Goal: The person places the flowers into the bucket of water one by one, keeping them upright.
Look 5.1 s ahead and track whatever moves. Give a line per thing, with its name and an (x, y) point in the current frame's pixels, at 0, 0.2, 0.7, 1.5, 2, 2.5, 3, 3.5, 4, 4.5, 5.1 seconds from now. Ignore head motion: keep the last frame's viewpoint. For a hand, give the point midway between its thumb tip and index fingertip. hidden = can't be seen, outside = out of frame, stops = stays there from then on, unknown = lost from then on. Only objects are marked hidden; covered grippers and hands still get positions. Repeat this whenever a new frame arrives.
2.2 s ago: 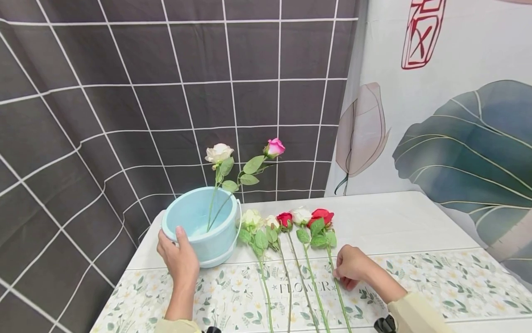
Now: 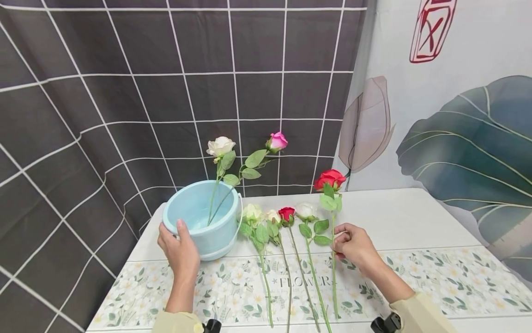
large red rose with leafy stem: (330, 179) (332, 176) (325, 165) (315, 143) (307, 134) (290, 119) (286, 108) (287, 96) (281, 89) (267, 89) (239, 114)
right hand: (338, 241) (336, 237) (327, 227) (311, 208) (299, 199) (279, 185) (271, 174) (263, 162) (254, 156) (246, 158) (234, 179)

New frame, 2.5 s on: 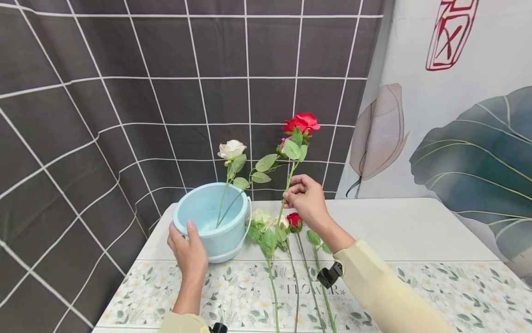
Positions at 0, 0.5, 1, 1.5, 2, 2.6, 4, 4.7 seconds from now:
large red rose with leafy stem: (302, 124) (299, 113) (300, 101) (294, 94) (280, 94) (251, 118) (247, 155) (247, 155)
right hand: (289, 189) (281, 179) (274, 166) (265, 159) (257, 162) (244, 182) (292, 192) (316, 217)

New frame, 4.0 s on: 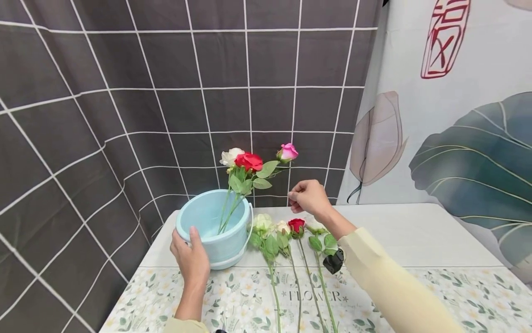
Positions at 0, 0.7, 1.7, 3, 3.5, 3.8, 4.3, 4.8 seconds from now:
right hand: (292, 197) (316, 221) (329, 264) (324, 285) (329, 285) (329, 287) (332, 280) (327, 275)

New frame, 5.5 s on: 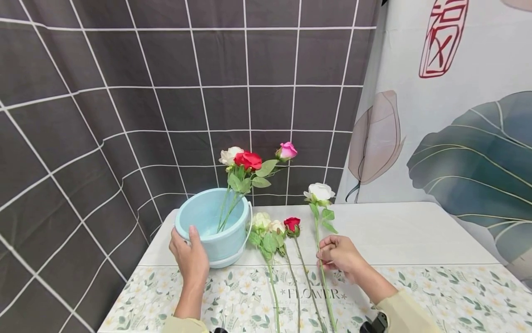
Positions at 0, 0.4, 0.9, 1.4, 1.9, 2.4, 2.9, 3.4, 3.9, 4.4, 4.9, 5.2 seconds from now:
white rose with leafy stem: (319, 193) (319, 185) (323, 173) (326, 158) (327, 147) (330, 135) (330, 118) (327, 108) (305, 106) (279, 114) (268, 122) (259, 153)
right hand: (322, 254) (320, 246) (316, 234) (309, 219) (304, 208) (298, 196) (286, 176) (275, 165) (261, 165) (248, 177) (243, 184) (233, 193)

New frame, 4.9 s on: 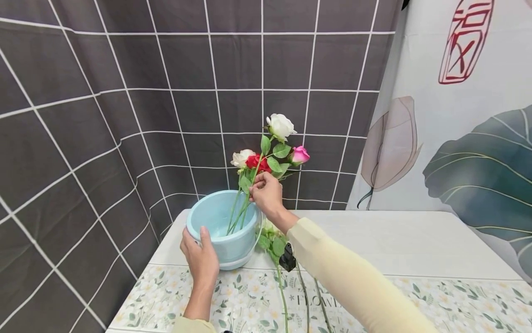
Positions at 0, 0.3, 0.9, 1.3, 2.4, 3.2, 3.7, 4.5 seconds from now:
white rose with leafy stem: (281, 126) (271, 156) stops
right hand: (254, 187) (244, 196) (255, 193) (268, 194) (296, 215) (315, 242) (320, 253) (325, 272)

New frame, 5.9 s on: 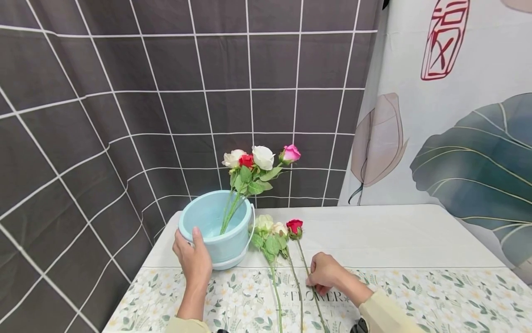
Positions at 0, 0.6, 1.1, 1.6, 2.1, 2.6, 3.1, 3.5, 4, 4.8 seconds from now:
small red rose with bare stem: (294, 227) (295, 227) (296, 226) (293, 226) (293, 219) (301, 206) (306, 195) (312, 185) (317, 175) (319, 158)
right hand: (314, 282) (316, 286) (318, 285) (318, 283) (315, 274) (315, 265) (316, 255) (317, 244) (317, 235) (309, 219)

